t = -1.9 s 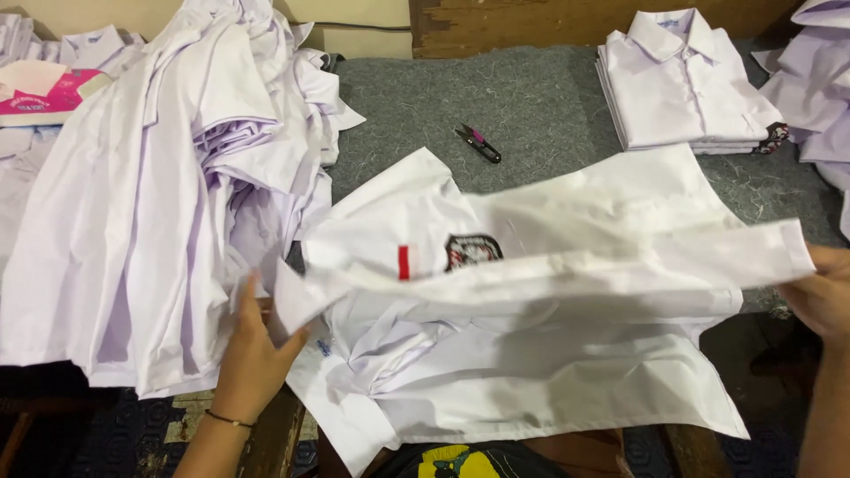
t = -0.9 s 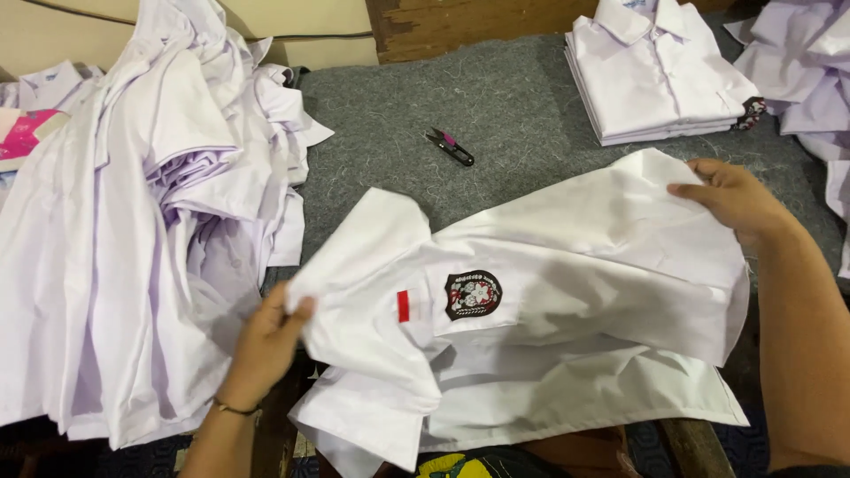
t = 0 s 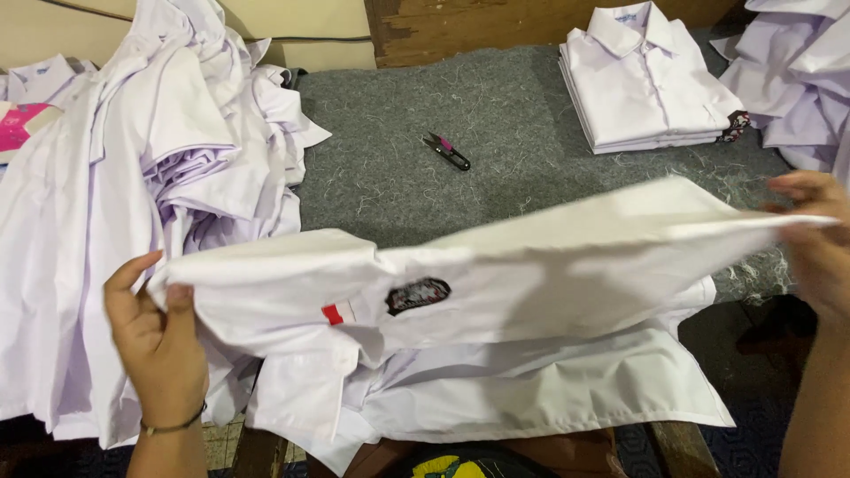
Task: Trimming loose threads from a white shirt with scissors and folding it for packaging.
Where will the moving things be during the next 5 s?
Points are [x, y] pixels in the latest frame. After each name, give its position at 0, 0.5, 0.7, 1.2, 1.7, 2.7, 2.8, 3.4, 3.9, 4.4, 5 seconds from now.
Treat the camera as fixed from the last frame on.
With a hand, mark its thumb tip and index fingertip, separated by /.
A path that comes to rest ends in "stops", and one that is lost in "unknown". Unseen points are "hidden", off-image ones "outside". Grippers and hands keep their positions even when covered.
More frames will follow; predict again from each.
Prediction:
white shirt with badge and flag patch: [458, 312] [494, 288] [488, 289] [487, 292] [484, 281] [481, 285] [479, 287] [479, 286] [489, 284] [493, 284] [486, 283]
left hand: [181, 282]/[153, 257] [211, 193]/[220, 154] [311, 239]/[293, 178] [282, 247]/[278, 253] [284, 249]/[273, 253] [273, 291]/[259, 305] [270, 291]/[258, 299] [290, 291]/[262, 268] [296, 213]/[285, 231] [296, 216]/[286, 220] [292, 208]/[285, 227]
right hand: [787, 225]/[786, 224] [826, 128]/[819, 124] [676, 177]/[715, 177] [710, 226]/[721, 238] [695, 197]/[701, 210] [734, 221]/[739, 221] [726, 229]/[729, 236] [719, 251]/[737, 267] [698, 239]/[708, 249] [695, 253]/[718, 270] [657, 183]/[665, 188]

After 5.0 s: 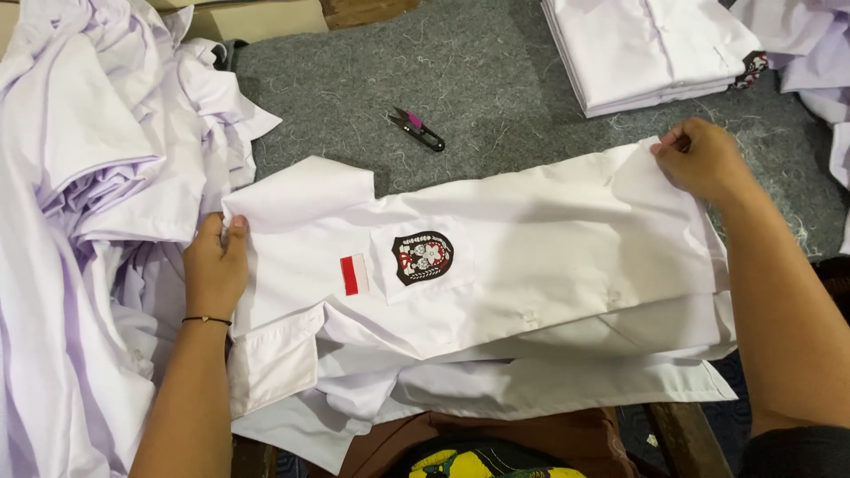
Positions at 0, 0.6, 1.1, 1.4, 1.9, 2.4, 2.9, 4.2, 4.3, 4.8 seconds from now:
white shirt with badge and flag patch: [467, 285] [463, 268] [461, 274] [463, 268] [464, 269] [465, 269] [463, 276] [466, 266] stops
left hand: [237, 220]/[234, 242] [248, 214]/[237, 206] [387, 232]/[375, 195] [386, 236]/[369, 200] stops
right hand: [658, 148]/[667, 153] [656, 119]/[662, 124] [402, 235]/[407, 193] [567, 184]/[564, 156] [464, 226]/[464, 199] [633, 214]/[647, 173] [432, 279]/[429, 231] [643, 144]/[666, 118] [655, 140]/[681, 121] [604, 187]/[623, 145]

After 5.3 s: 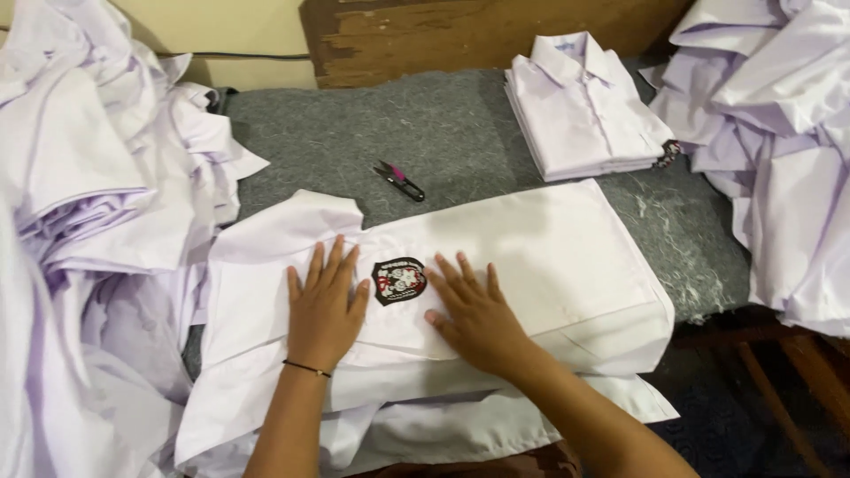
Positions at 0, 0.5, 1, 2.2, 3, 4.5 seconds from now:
white shirt with badge and flag patch: [445, 305] [435, 307] [427, 304] stops
left hand: [368, 283]/[357, 249] [373, 356]/[362, 305] [367, 374]/[338, 361] [251, 304]/[202, 276] [317, 319]/[297, 264] [291, 295]/[279, 257]
right hand: [426, 316]/[426, 273] [382, 315]/[385, 262] [373, 307]/[374, 254] [363, 307]/[371, 259] stops

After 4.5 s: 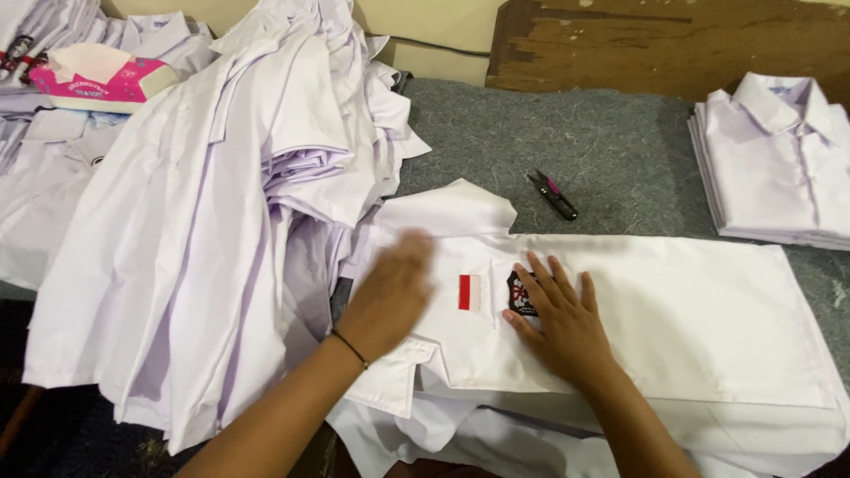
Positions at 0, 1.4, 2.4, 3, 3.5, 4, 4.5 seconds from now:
white shirt with badge and flag patch: [564, 329] [564, 325] [566, 315] [560, 310] stops
left hand: [436, 279]/[437, 241] [422, 167]/[429, 126] [458, 175]/[463, 159] [424, 138]/[430, 123] [409, 127]/[418, 119] [406, 125]/[413, 115] [396, 119]/[410, 112]
right hand: [504, 314]/[516, 268] [522, 173]/[521, 163] [512, 165]/[512, 158] [477, 165]/[460, 138] [455, 181]/[440, 153] [430, 218]/[410, 190] [406, 238]/[396, 195]

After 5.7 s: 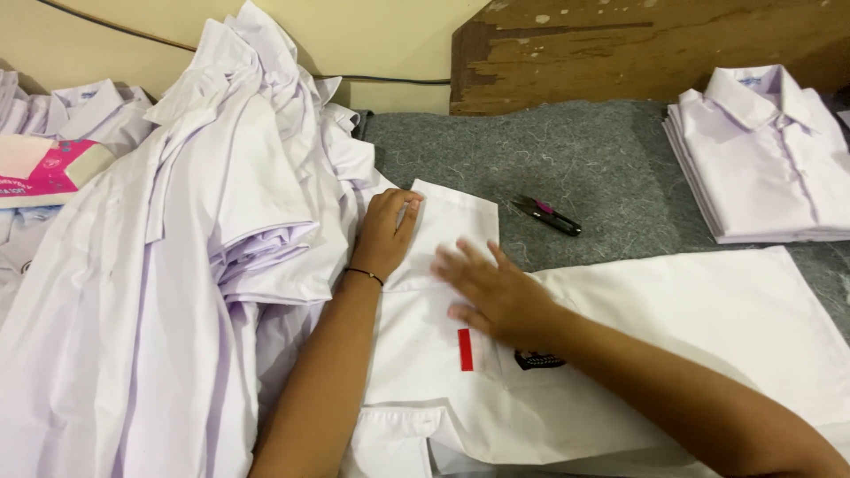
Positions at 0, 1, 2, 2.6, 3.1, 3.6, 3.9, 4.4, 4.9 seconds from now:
white shirt with badge and flag patch: [578, 372] [588, 386] [609, 427] [614, 437] [612, 427] [611, 410] [611, 404] stops
left hand: [417, 199]/[423, 199] [379, 336]/[357, 302] outside/[387, 473] outside [476, 472]/[456, 405] [528, 405]/[499, 351] [495, 410]/[472, 355] [473, 405]/[451, 349] [566, 385]/[541, 331]
right hand: [448, 313]/[430, 268] [561, 317]/[553, 277] outside/[476, 453] outside outside/[483, 420] [555, 436]/[555, 370] [673, 401]/[677, 341] outside [548, 417]/[542, 356]

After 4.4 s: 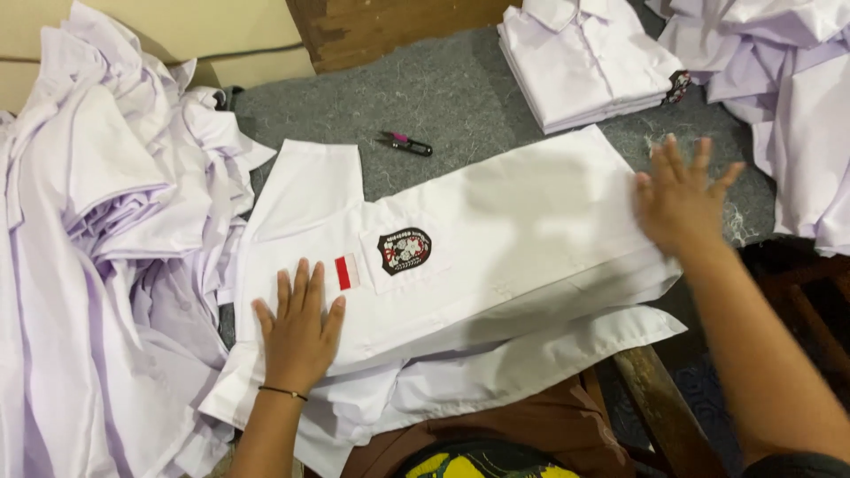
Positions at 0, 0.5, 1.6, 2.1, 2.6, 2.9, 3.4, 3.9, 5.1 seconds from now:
left hand: [338, 301]/[318, 264] [406, 265]/[388, 231] stops
right hand: [635, 177]/[654, 143] [401, 295]/[387, 249] [486, 231]/[492, 184] [525, 231]/[531, 190] [597, 137]/[592, 114] [595, 143]/[588, 129] [590, 141]/[593, 130] [606, 143]/[593, 126] [602, 141]/[593, 141]

